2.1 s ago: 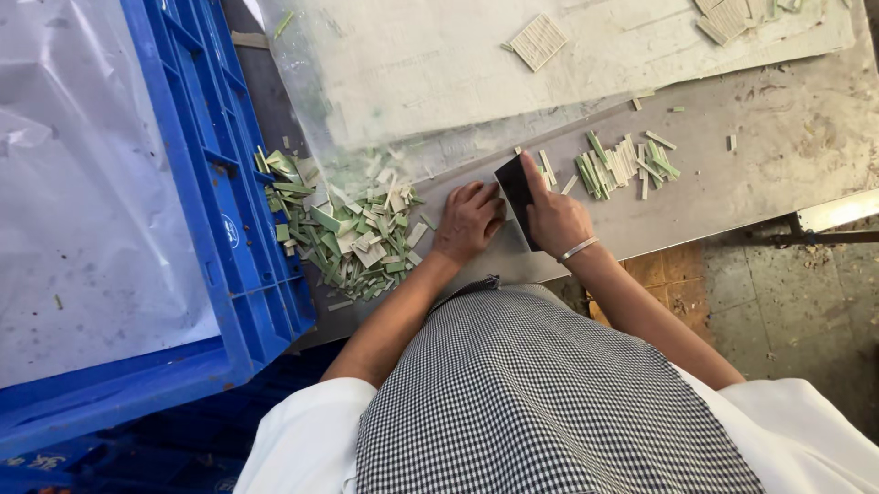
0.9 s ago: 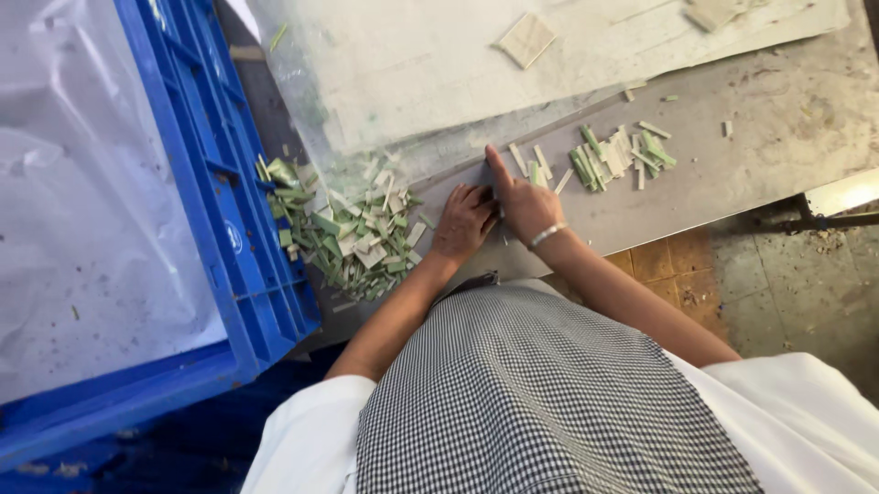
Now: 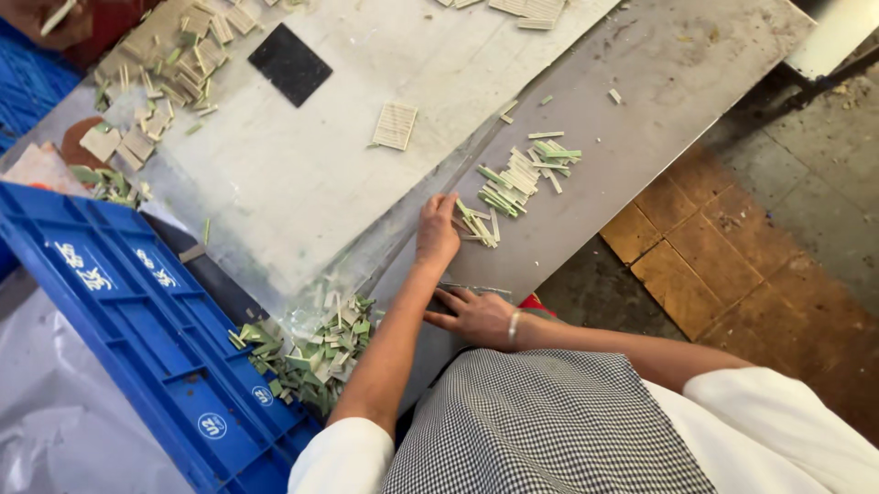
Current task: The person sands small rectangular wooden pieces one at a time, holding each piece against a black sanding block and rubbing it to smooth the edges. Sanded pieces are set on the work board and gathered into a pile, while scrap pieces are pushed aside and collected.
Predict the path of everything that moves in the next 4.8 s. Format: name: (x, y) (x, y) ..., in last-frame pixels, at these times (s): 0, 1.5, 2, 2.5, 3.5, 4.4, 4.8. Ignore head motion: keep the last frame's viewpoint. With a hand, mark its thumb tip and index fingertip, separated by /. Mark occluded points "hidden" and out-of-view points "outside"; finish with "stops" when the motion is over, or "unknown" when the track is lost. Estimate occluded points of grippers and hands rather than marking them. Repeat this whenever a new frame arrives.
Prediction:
black rectangular scraper: (453, 295) (476, 231) hidden hidden (498, 212) (415, 272) (474, 207)
square ridged cream and green piece: (394, 126) (394, 126) (401, 133) (385, 149) (340, 217) (430, 242) (460, 249)
left hand: (452, 219)/(459, 187) outside (424, 164)/(389, 131) (391, 170)/(368, 139) (324, 243)/(342, 206) (474, 276)/(465, 261) (470, 273)/(457, 250)
right hand: (462, 326)/(421, 311) (504, 239)/(472, 223) unknown

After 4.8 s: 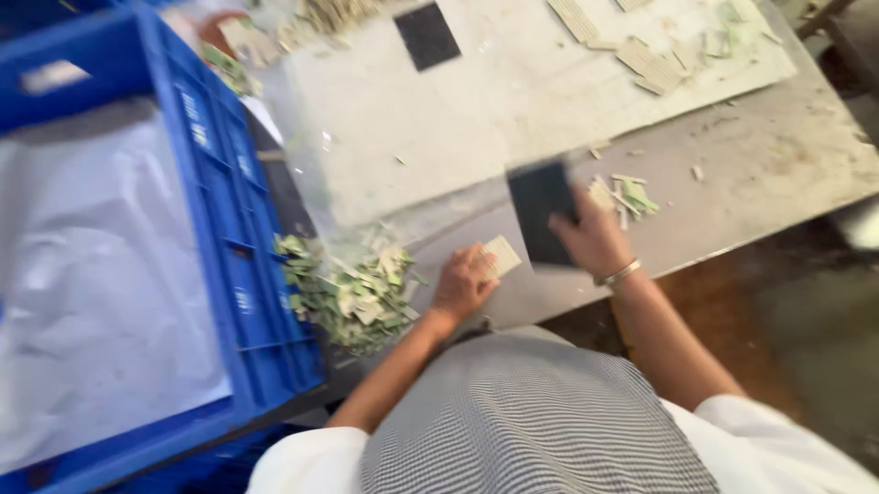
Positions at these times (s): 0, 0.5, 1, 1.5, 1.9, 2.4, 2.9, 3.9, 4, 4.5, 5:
black rectangular scraper: (544, 213) (487, 214) (514, 257) (524, 258) (557, 123) (506, 187) (423, 27) (527, 248) (529, 246) (543, 245) (536, 251)
right hand: (546, 221)/(556, 176) (489, 216)/(482, 182) (508, 248)/(510, 208) (534, 257)/(524, 209) (557, 151)/(571, 99) (506, 184)/(513, 118) (476, 29)/outside (550, 261)/(532, 217) (549, 259)/(537, 211) (561, 260)/(554, 209) (549, 260)/(547, 202)

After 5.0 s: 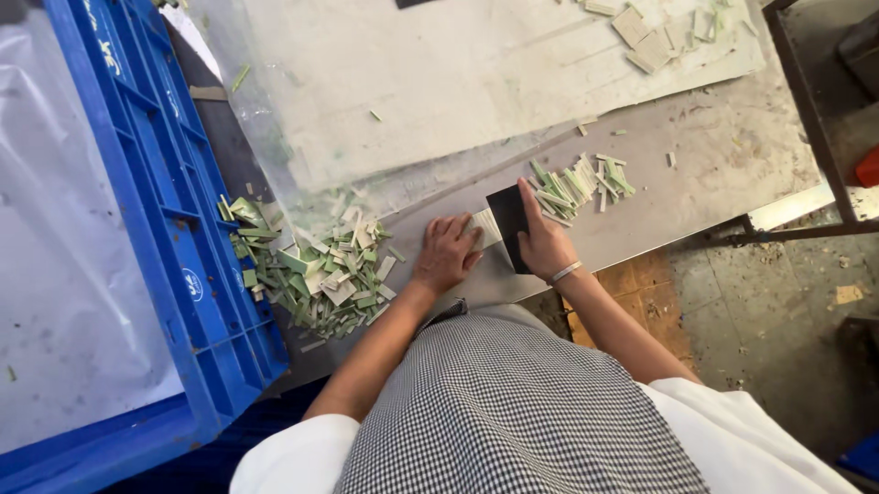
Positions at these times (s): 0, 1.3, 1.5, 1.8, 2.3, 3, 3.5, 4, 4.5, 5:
black rectangular scraper: (511, 226) (511, 207) (509, 228) (504, 229) (507, 224) (503, 202) (497, 229) (509, 224) (492, 233) (500, 229)
right hand: (523, 236)/(528, 177) (521, 210)/(520, 150) (520, 234)/(526, 174) (515, 236)/(514, 177) (518, 231)/(522, 170) (515, 212)/(511, 152) (508, 235)/(508, 177) (517, 226)/(527, 165) (503, 242)/(502, 186) (513, 233)/(516, 173)

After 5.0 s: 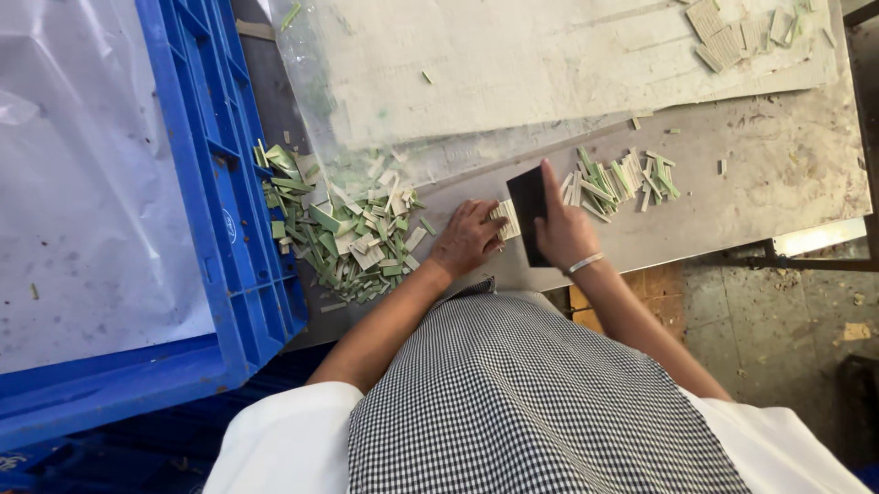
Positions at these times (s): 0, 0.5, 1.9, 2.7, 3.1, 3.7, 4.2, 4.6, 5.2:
black rectangular scraper: (530, 215) (512, 209) (522, 215) (514, 223) (526, 214) (514, 222) (508, 220) (523, 214) (496, 186)
right hand: (542, 221)/(557, 160) (528, 221)/(526, 163) (533, 222)/(548, 161) (525, 229)/(525, 173) (538, 217)/(547, 155) (528, 231)/(530, 172) (522, 236)/(521, 180) (532, 217)/(544, 154) (512, 208)/(511, 147)

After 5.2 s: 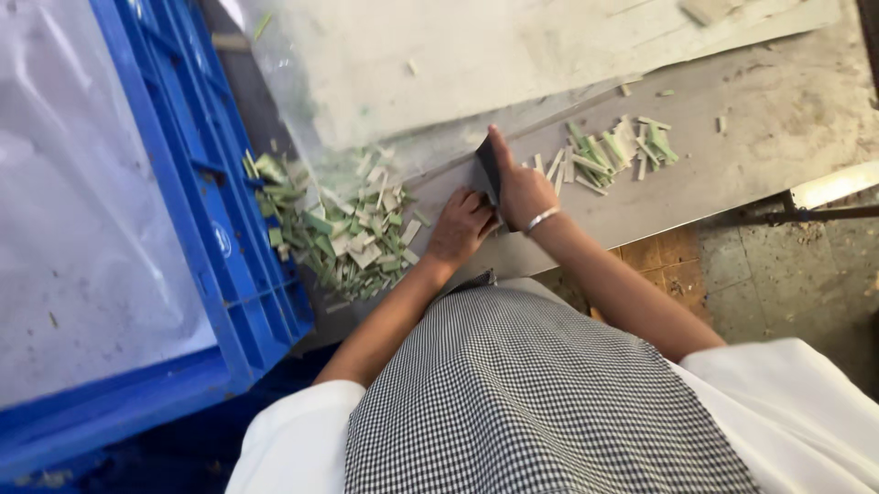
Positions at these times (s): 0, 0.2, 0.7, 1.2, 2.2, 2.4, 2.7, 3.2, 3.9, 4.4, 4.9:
black rectangular scraper: (490, 170) (576, 174) (713, 215) (683, 156) (660, 165) (637, 161) (587, 169) (547, 185) (543, 196) stops
bunch of thin green and cream strips: (614, 150) (614, 150) (614, 150) (614, 150) (614, 150) (604, 155) (577, 167) (561, 170) (568, 177) (556, 185) (558, 185)
left hand: (493, 227)/(491, 213) (498, 225)/(491, 205) (524, 222)/(519, 167) (599, 137)/(601, 137) (571, 144)/(580, 139) (486, 197)/(474, 166) (505, 216)/(481, 183) (529, 186)/(510, 173) (489, 183)/(492, 152) (492, 218)/(466, 198) (509, 189)/(504, 186)
right hand: (508, 191)/(500, 129) (575, 179)/(601, 122) (729, 222)/(763, 195) (696, 164)/(703, 134) (669, 174)/(684, 143) (645, 170)/(655, 139) (593, 176)/(599, 143) (554, 196)/(553, 158) (556, 207)/(547, 172) stops

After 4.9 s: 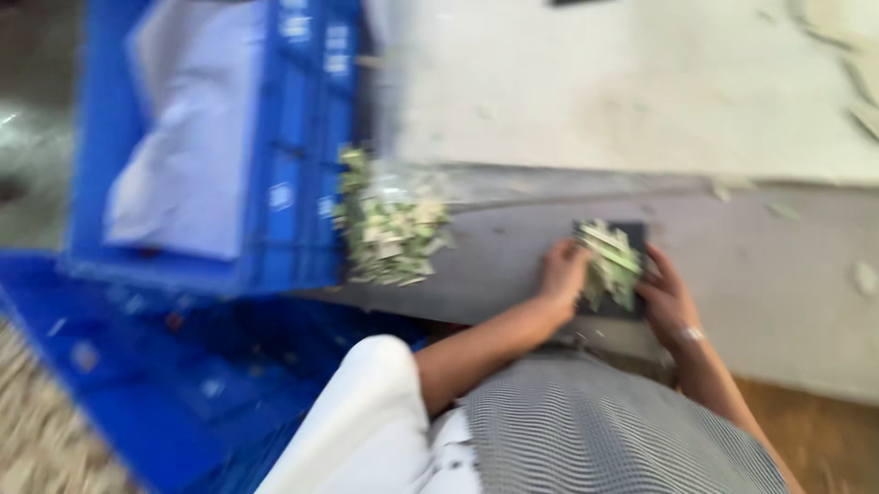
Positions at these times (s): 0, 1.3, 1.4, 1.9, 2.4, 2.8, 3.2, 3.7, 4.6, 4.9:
bunch of thin green and cream strips: (607, 263) (517, 276) (521, 282) (522, 298) (526, 267) (522, 248) (515, 271) (513, 242) (506, 237) (506, 255)
left hand: (582, 248)/(582, 245) (517, 228)/(559, 248) (521, 231)/(565, 259) (518, 237)/(558, 270) (504, 215)/(561, 238) (496, 202)/(555, 214) (500, 213)/(559, 232) (482, 201)/(540, 209) (479, 196)/(530, 207) (480, 210)/(530, 227)
right hand: (634, 285)/(642, 243) (637, 257)/(640, 223) (595, 243)/(591, 216) (533, 279)/(525, 246) (584, 268)/(587, 246) (535, 267)/(549, 225) (488, 311)/(498, 238) (500, 293)/(494, 293) (537, 243)/(545, 201) (561, 223)/(544, 218)

